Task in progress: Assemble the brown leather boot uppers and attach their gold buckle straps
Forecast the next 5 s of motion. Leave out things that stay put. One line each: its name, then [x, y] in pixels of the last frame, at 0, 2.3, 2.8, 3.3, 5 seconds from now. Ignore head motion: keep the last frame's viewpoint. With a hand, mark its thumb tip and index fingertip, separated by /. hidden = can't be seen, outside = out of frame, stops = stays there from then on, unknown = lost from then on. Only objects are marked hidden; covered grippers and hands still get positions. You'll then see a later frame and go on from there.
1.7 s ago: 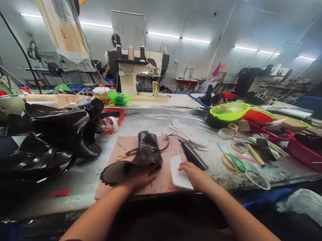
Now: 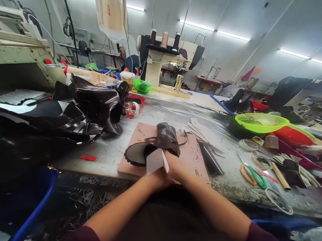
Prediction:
brown leather boot upper with gold buckle strap: [162, 142] [176, 142] [194, 141] [190, 142] [185, 142]
white reinforcement insert: [157, 161] hidden [188, 153] [182, 151] [177, 154]
left hand: [176, 178]/[177, 164] [187, 172]/[182, 154] [185, 165]/[184, 162] [182, 165]/[181, 161] [177, 160]/[176, 154]

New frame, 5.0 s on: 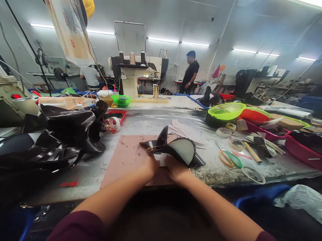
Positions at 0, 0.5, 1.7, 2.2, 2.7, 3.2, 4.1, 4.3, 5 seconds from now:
brown leather boot upper with gold buckle strap: [170, 146] [139, 149] [151, 145] [150, 139] [157, 166] [162, 167] [159, 172] [159, 171] [163, 172]
left hand: [162, 164]/[160, 160] [150, 145]/[154, 151] [145, 152]/[156, 144] [144, 151]/[146, 145] [135, 176]/[145, 179] [144, 175]/[143, 176] [151, 172]/[152, 172] [153, 165]/[154, 171] [164, 159]/[167, 158]
right hand: [168, 171]/[164, 161] [159, 162]/[157, 152] [162, 160]/[164, 144] [160, 159]/[161, 135] [167, 151]/[167, 150] [185, 147]/[184, 145] [162, 166]/[160, 168] [162, 166]/[156, 165] [156, 150]/[156, 149]

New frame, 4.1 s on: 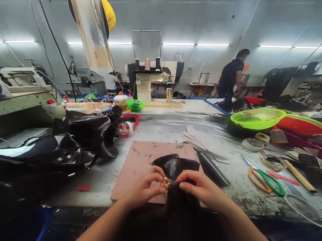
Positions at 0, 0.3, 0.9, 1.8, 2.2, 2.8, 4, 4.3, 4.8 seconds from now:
left hand: [166, 189]/[167, 190] [168, 180]/[169, 187] [181, 174]/[184, 173] [183, 171]/[177, 166] [181, 170]/[176, 165] [181, 176]/[179, 170] [184, 176]/[181, 173] [179, 178]/[179, 174] [180, 178]/[178, 174]
right hand: [179, 184]/[177, 186] [180, 184]/[172, 181] [173, 165]/[173, 164] [185, 156]/[179, 156] [182, 179]/[187, 173] [181, 177]/[177, 164] [182, 175]/[180, 170] [183, 171]/[183, 168] [184, 174]/[184, 170]

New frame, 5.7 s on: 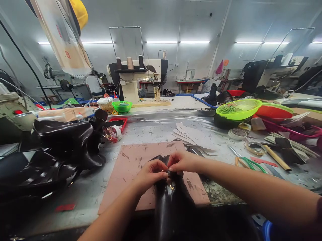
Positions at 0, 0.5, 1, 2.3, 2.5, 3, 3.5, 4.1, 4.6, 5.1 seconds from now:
brown leather boot upper with gold buckle strap: [171, 191] [169, 191] [166, 191] [164, 193] [164, 193] [165, 193] [167, 191] [167, 185] [161, 152] [160, 174]
left hand: [171, 175]/[166, 171] [171, 177]/[166, 172] [168, 178]/[163, 172] [168, 180]/[166, 173] [166, 180]/[165, 174] [166, 183]/[166, 178] [168, 181]/[166, 176] [161, 155]/[161, 148] [139, 179]/[140, 184] [139, 214]/[158, 192]
right hand: [170, 170]/[169, 168] [168, 170]/[175, 176] [170, 179]/[169, 172] [171, 180]/[168, 174] [170, 180]/[172, 177] [169, 175]/[172, 179] [168, 179]/[171, 178] [181, 190]/[177, 177] [201, 149]/[199, 149] [203, 147]/[201, 146]

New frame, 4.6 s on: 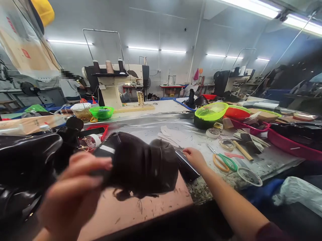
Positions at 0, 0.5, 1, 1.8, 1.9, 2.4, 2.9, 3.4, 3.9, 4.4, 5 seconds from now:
brown leather boot upper with gold buckle strap: [138, 164] [143, 187] [133, 196] [133, 196] [133, 196] [133, 196] [133, 196] [109, 211] [123, 207] [125, 206] [122, 209]
dark leather strip: [185, 161] [189, 159] [157, 219] [152, 216] [172, 213] [155, 215] [84, 209] [107, 215] [116, 226] [118, 230] [123, 225]
left hand: [115, 199]/[116, 205] [120, 240]/[141, 207] [139, 215]/[141, 221] [150, 218]/[147, 225] [150, 219]/[145, 226] [153, 220]/[147, 230] [52, 232]/[41, 233] [90, 225]/[91, 218] outside/[115, 221] outside/[118, 222] [114, 240]/[115, 225]
right hand: [184, 152]/[182, 153] [185, 150]/[184, 150] [152, 224]/[152, 225] [152, 226]/[150, 234] [153, 224]/[151, 233] [157, 229]/[159, 237] [167, 238]/outside [129, 195]/[125, 187] [120, 228]/[126, 235] [121, 226]/[127, 233] [132, 214]/[136, 220]

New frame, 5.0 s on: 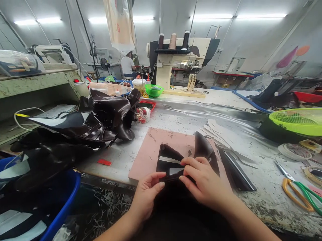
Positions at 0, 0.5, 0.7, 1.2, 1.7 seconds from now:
brown leather boot upper with gold buckle strap: [190, 166] [192, 168] [192, 168] [195, 168] [203, 167]
dark leather strip: [172, 177] [176, 183] [177, 185] [186, 180] [195, 175]
left hand: [168, 183]/[166, 174] [170, 192]/[167, 190] [172, 197]/[177, 193] [183, 194]/[184, 194] [197, 191]/[189, 185]
right hand: [183, 174]/[185, 181] [186, 181]/[189, 186] [187, 184]/[189, 190] [196, 178]/[197, 185] [211, 169]/[216, 162]

